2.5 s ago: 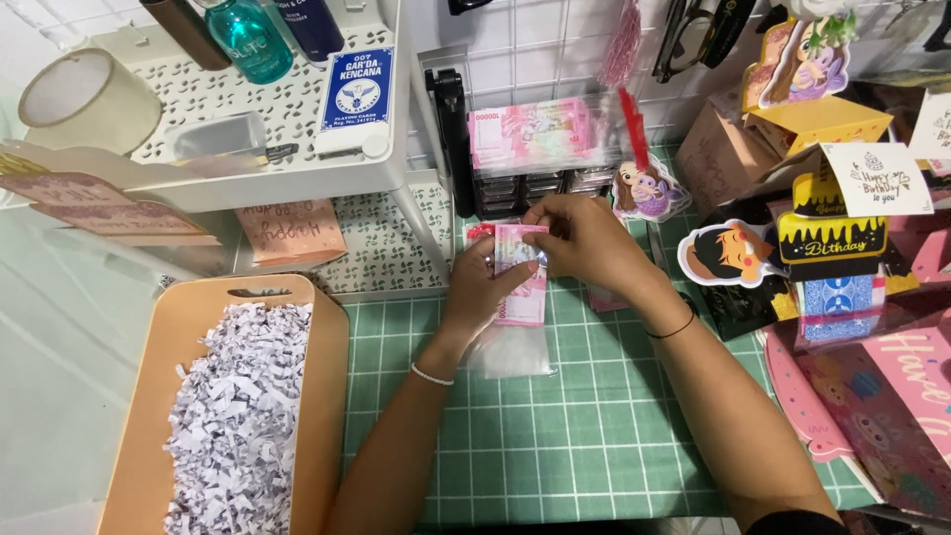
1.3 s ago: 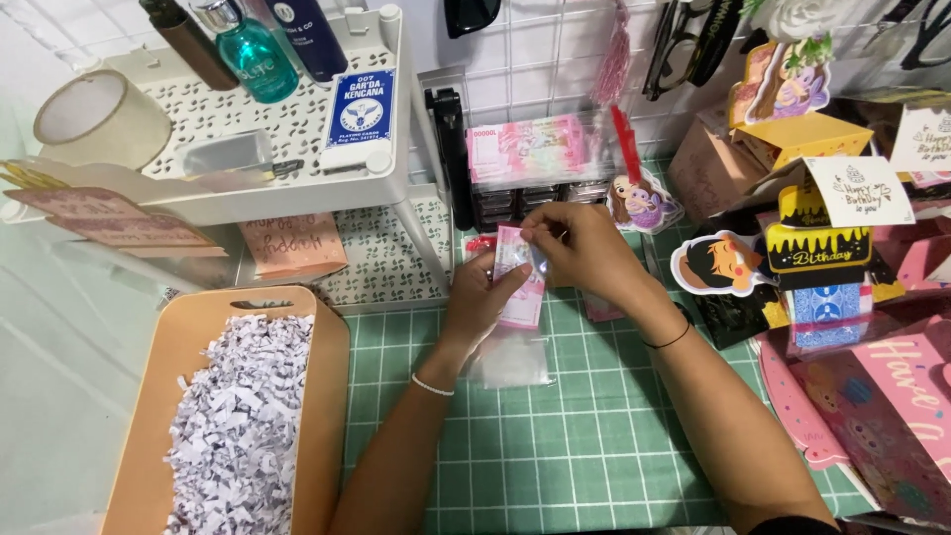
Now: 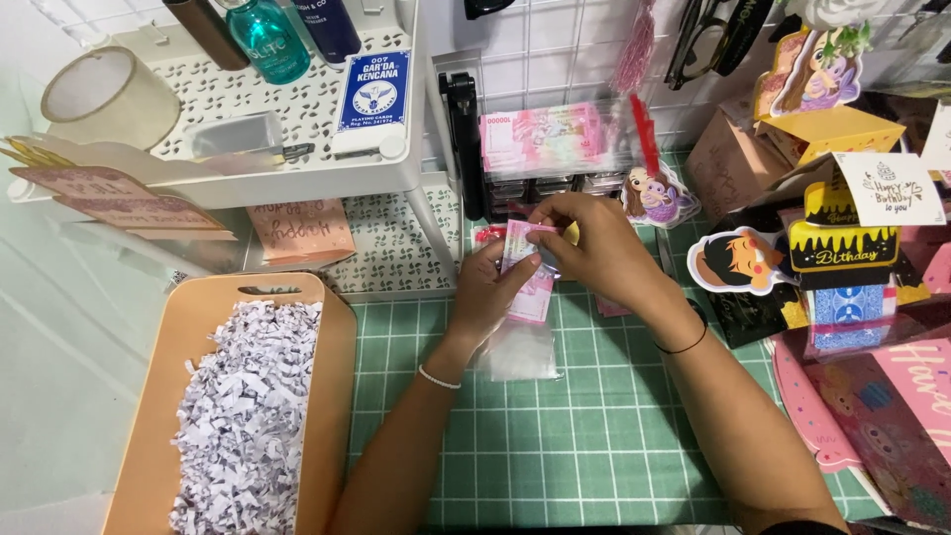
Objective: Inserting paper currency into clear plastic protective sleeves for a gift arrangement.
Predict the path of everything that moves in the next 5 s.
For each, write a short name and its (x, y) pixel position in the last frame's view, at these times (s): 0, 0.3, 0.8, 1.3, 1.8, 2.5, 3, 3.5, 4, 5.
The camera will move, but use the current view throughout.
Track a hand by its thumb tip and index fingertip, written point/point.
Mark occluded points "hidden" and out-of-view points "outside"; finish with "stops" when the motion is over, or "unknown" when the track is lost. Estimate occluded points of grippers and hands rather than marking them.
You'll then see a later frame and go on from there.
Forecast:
clear plastic sleeve with red strip: (530, 263) (534, 260) (542, 255) stops
left hand: (538, 257)/(537, 256) (543, 260)/(539, 255) (547, 265)/(542, 257) (546, 264)/(542, 253) (554, 267)/(547, 264) (549, 265)/(541, 269) (545, 264)/(535, 276) (550, 265)/(544, 270) (551, 266)/(544, 273) (550, 268)/(539, 277)

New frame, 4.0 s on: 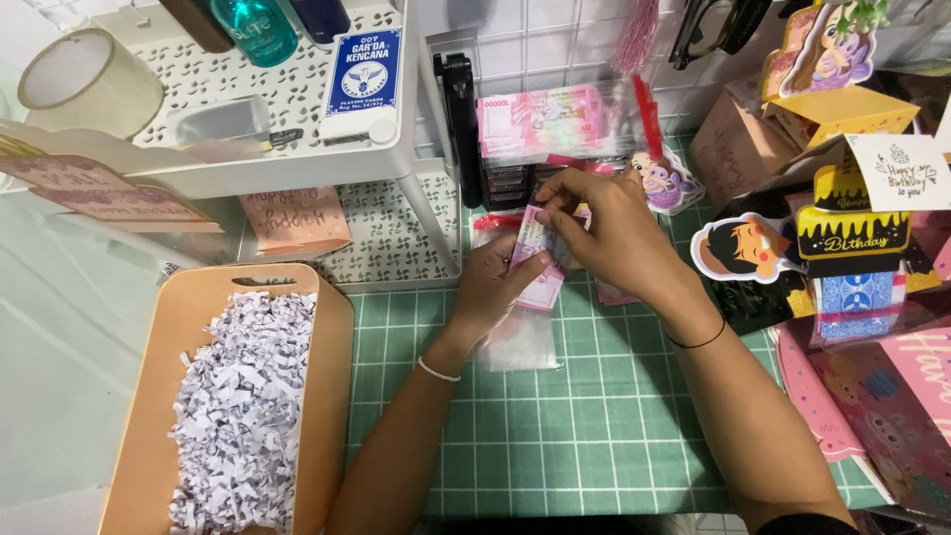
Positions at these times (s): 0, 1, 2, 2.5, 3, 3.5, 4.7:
right hand: (548, 221)/(536, 205) (547, 231)/(538, 217) (543, 236)/(552, 238) (543, 240)/(543, 238) (550, 240)/(546, 235) (558, 240)/(552, 227) (557, 239)/(549, 223)

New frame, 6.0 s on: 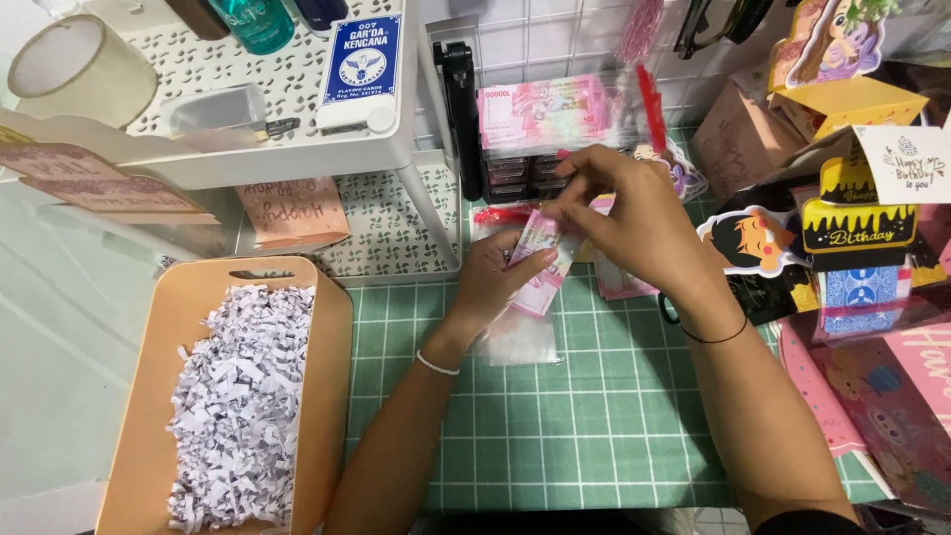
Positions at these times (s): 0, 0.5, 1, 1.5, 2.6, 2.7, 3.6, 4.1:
pink banknote: (539, 263) (534, 232) (555, 186) (551, 188) (546, 260) (543, 260) (525, 273) (525, 276)
clear plastic sleeve with red strip: (547, 245) (543, 207) (572, 160) (565, 169) (546, 237) (544, 236) (526, 260) (528, 261)
left hand: (558, 251)/(550, 256) (545, 242)/(536, 245) (547, 249)/(534, 230) (546, 245)/(530, 224) (534, 249)/(529, 233) (536, 249)/(531, 227) (534, 236)/(525, 188) (540, 245)/(524, 190)
right hand: (557, 214)/(552, 181) (585, 184)/(600, 118) (629, 128)/(664, 77) (613, 139)/(645, 84) (549, 203)/(543, 171) (545, 205)/(543, 180) (543, 226)/(533, 197) (543, 216)/(543, 207)

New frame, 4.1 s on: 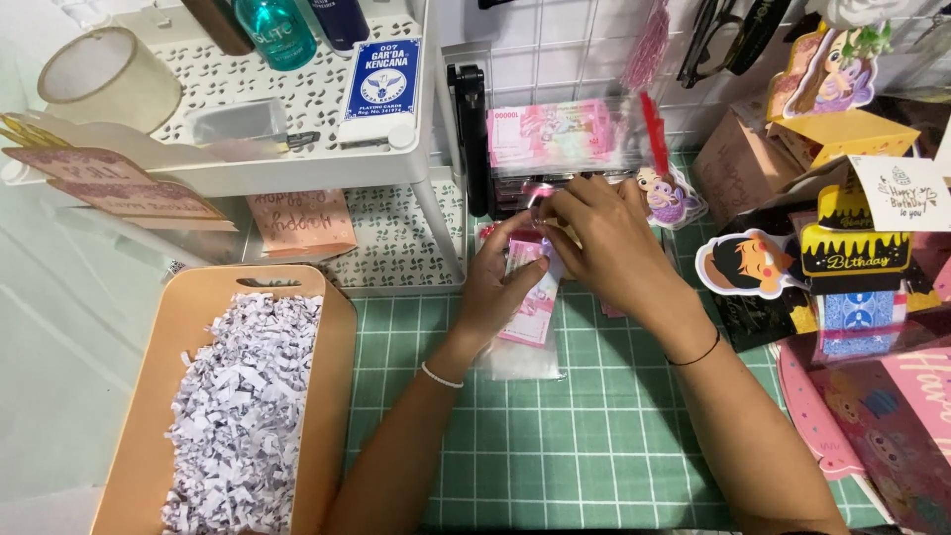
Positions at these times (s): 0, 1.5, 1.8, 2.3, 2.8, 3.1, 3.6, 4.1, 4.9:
pink banknote: (529, 291) (537, 301) (537, 302) (529, 296) (532, 256) (526, 257) (551, 211) (544, 133) (550, 134)
clear plastic sleeve with red strip: (532, 276) (537, 287) (539, 288) (531, 280) (539, 233) (534, 234) (558, 203) (555, 135) (560, 135)
left hand: (544, 261)/(530, 207) (544, 260)/(549, 239) (540, 264)/(547, 240) (537, 258)/(541, 246) (547, 263)/(536, 252) (545, 263)/(536, 250) (501, 229)/(539, 232) (571, 292)/(569, 286) (513, 273)/(497, 244)
right hand: (548, 233)/(549, 225) (533, 249)/(540, 252) (534, 250)/(540, 254) (539, 237)/(535, 196) (638, 180)/(625, 135) (565, 270)/(565, 273) (586, 219)/(573, 212) (582, 136)/(572, 141) (561, 175)/(559, 176)

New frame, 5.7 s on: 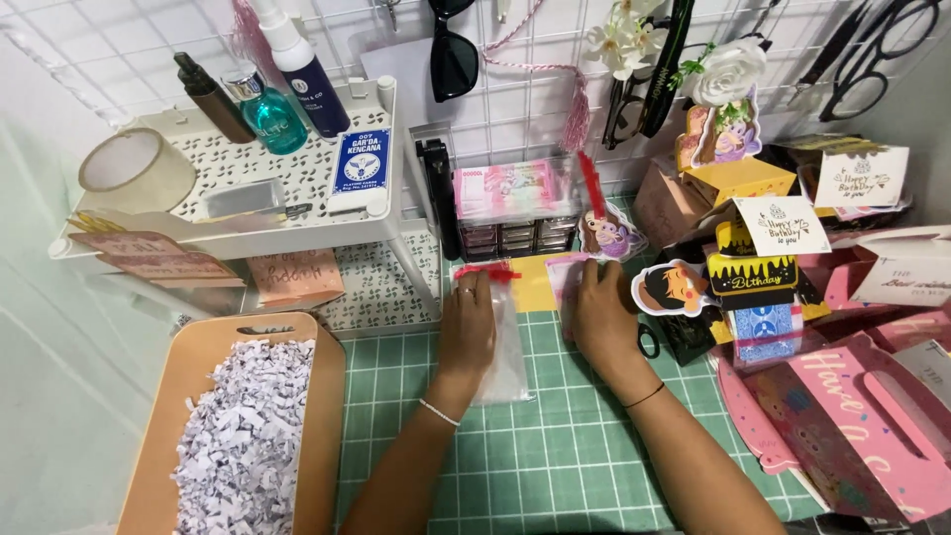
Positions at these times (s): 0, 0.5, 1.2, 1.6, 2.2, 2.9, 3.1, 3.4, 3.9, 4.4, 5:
pink banknote: (571, 293) (571, 293) (559, 283) (563, 289) (559, 291) (556, 290) (556, 288) (554, 287) (512, 273) (530, 224) (567, 159)
left hand: (491, 302)/(486, 274) (501, 286)/(502, 277) (498, 291)/(501, 283) (492, 294)/(499, 287) (506, 294)/(501, 287) (504, 293)/(498, 279) (504, 293)/(499, 278) (502, 292)/(497, 278) (504, 294)/(496, 276) (514, 282)/(501, 261) (514, 251)/(507, 234)
right hand: (583, 308)/(592, 278) (580, 315)/(590, 262) (584, 302)/(582, 270) (585, 299)/(586, 273) (579, 285)/(588, 266) (587, 284)/(594, 257) (586, 287)/(593, 263) (570, 283)/(580, 266) (561, 266)/(565, 256) (558, 236)/(575, 186) (596, 222)/(619, 156)

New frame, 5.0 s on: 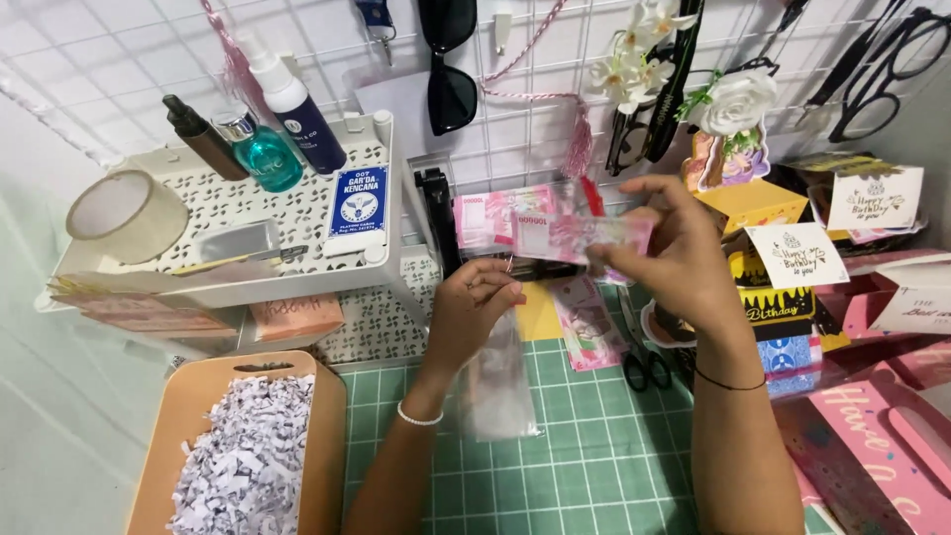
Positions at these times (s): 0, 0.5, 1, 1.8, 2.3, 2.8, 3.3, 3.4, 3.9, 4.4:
pink banknote: (581, 238) (561, 237) (556, 266) (529, 283) (529, 283) (530, 293) (528, 299) (527, 300) (522, 300) (519, 301)
left hand: (518, 286)/(510, 267) (520, 291)/(509, 269) (521, 293)/(510, 270) (527, 303)/(526, 287) (526, 305)/(523, 288) (529, 308)/(525, 292) (530, 306)/(525, 288) (534, 304)/(532, 287) (528, 301)/(525, 290) (521, 300)/(519, 288)
right hand: (603, 258)/(625, 191) (607, 233)/(603, 216) (592, 253)/(581, 234) (550, 272)/(542, 244) (555, 265)/(546, 250) (557, 272)/(545, 257) (549, 281)/(537, 266) (549, 281)/(537, 266) (543, 279)/(531, 270) (538, 280)/(526, 269)

